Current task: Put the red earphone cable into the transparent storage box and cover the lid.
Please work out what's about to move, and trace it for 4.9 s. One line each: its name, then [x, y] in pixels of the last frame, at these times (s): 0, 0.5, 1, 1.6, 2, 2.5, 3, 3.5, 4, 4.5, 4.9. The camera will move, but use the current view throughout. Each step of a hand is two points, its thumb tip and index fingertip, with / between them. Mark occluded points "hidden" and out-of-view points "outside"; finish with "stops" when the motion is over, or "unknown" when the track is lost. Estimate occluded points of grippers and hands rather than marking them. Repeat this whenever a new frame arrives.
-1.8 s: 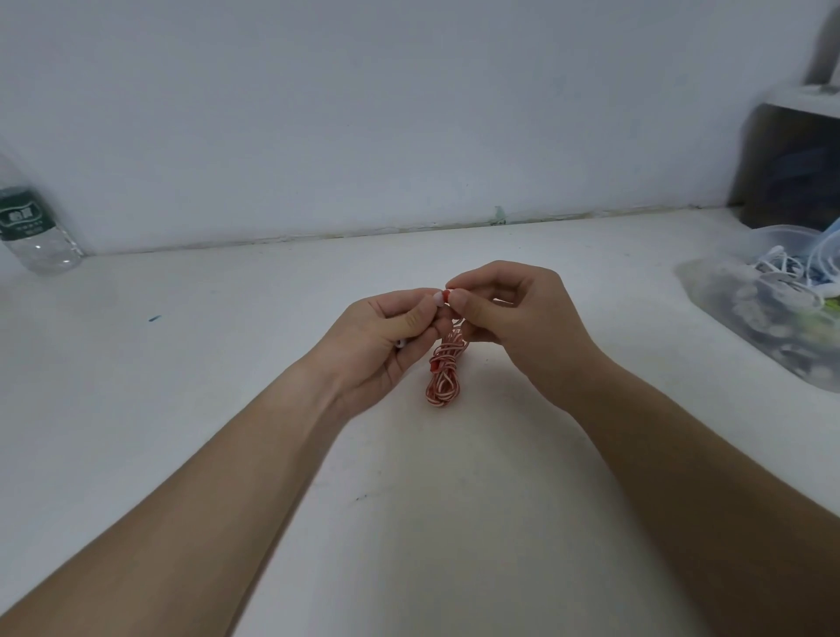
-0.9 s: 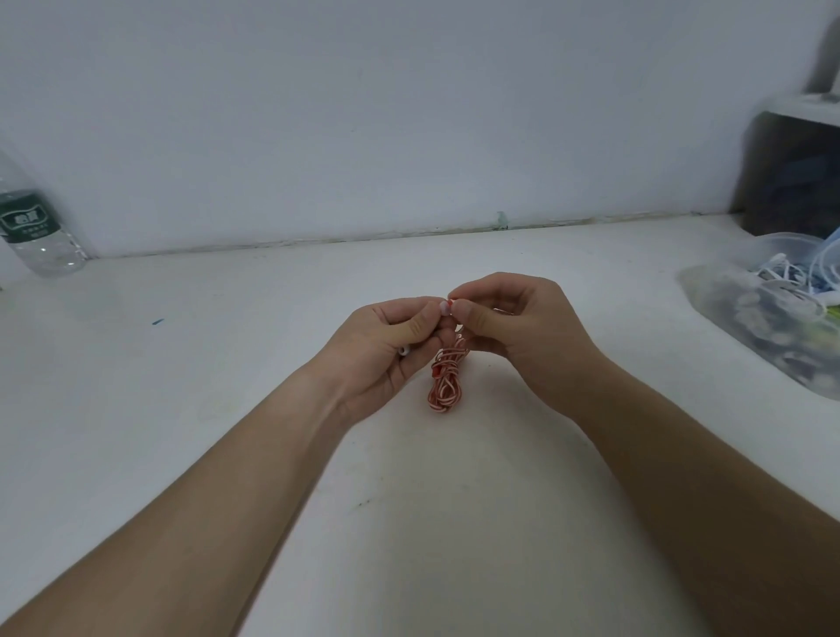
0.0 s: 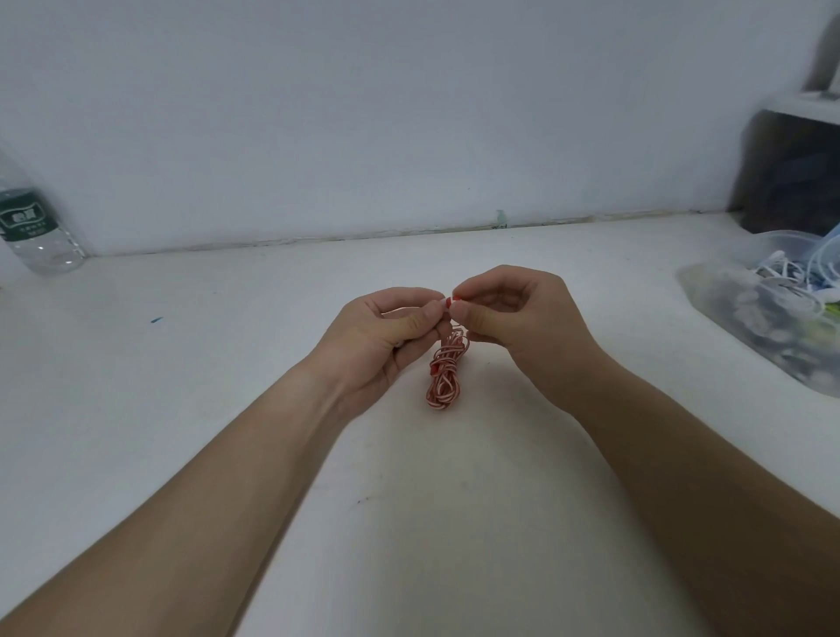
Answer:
white silicone ear tip: hidden hidden hidden hidden hidden [385, 338] [397, 326] [410, 315] [423, 303] stops
left hand: [440, 306]/[446, 301] [447, 316]/[445, 306] [389, 276]/[409, 304] [426, 346]/[446, 338] [436, 356]/[439, 355] [384, 331]/[405, 300] [401, 304]/[397, 291] [413, 297]/[414, 299] [419, 305]/[416, 288] [417, 310]/[416, 289] [417, 312]/[416, 293]
right hand: [452, 313]/[457, 299] [453, 314]/[457, 308] [487, 291]/[476, 291] [499, 323]/[487, 327] [436, 347]/[425, 338] [434, 352]/[434, 353] [439, 307]/[421, 310] [440, 302]/[426, 297] [451, 300]/[440, 287] stops

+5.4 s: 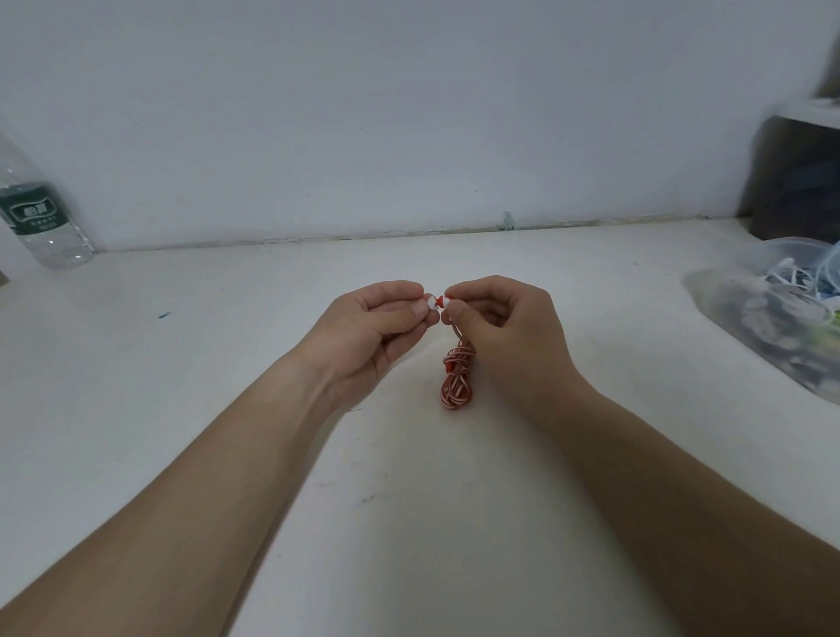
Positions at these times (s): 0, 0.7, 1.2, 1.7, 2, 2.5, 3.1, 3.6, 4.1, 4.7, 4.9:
left hand: [426, 310]/[423, 291] [425, 307]/[423, 287] [425, 309]/[424, 290] [426, 314]/[425, 295] [427, 315]/[425, 298] [429, 322]/[427, 303] [433, 316]/[439, 303] [433, 314]/[442, 302] [435, 313]/[442, 298] stops

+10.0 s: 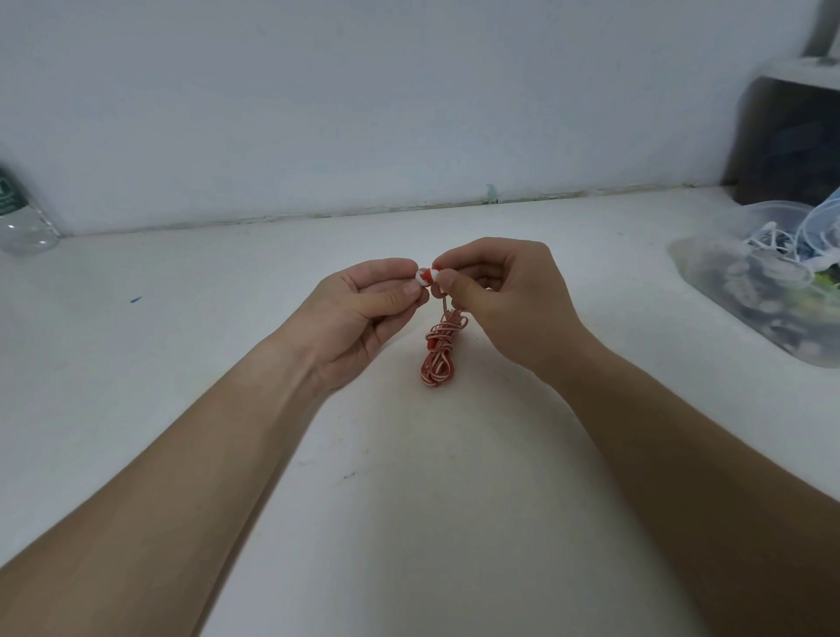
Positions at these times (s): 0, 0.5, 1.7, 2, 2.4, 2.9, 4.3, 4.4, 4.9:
left hand: [417, 291]/[416, 267] [414, 289]/[413, 266] [419, 300]/[419, 282] [417, 300]/[424, 283] [415, 291]/[418, 275] [420, 292]/[423, 279] [422, 283]/[426, 273] stops
right hand: [440, 276]/[437, 270] [446, 276]/[440, 270] [445, 288]/[434, 287] [443, 288]/[435, 285] [439, 283]/[435, 276] [438, 284]/[430, 283] [454, 283]/[443, 276] stops

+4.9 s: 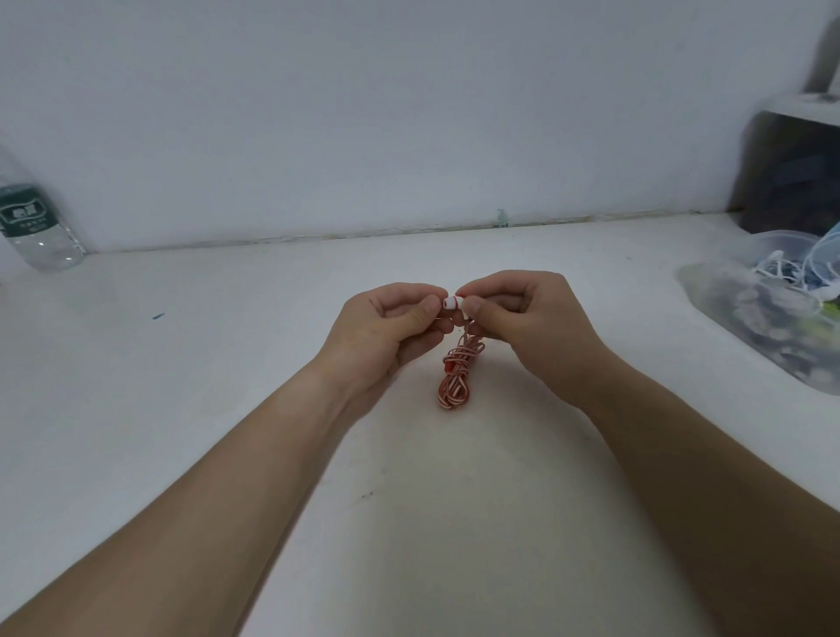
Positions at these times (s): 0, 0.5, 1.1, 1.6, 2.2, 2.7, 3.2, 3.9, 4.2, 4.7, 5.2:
red earphone cable: [457, 372] [456, 371] [452, 371] [456, 372] [463, 374] [461, 370] [499, 341] outside [838, 301] [835, 309] outside
left hand: [435, 304]/[445, 297] [444, 310]/[446, 302] [436, 305]/[445, 298] [447, 297]/[453, 290] [446, 328]/[451, 305] [422, 359]/[443, 355] [487, 344]/[482, 324] outside [815, 263]/[823, 242] [803, 288]/[778, 300] outside
right hand: [468, 304]/[460, 299] [465, 306]/[458, 301] [465, 303]/[455, 298] [469, 297]/[455, 293] [518, 307]/[484, 299] [487, 373]/[475, 359] [511, 334]/[517, 318] outside outside/[834, 292] outside outside

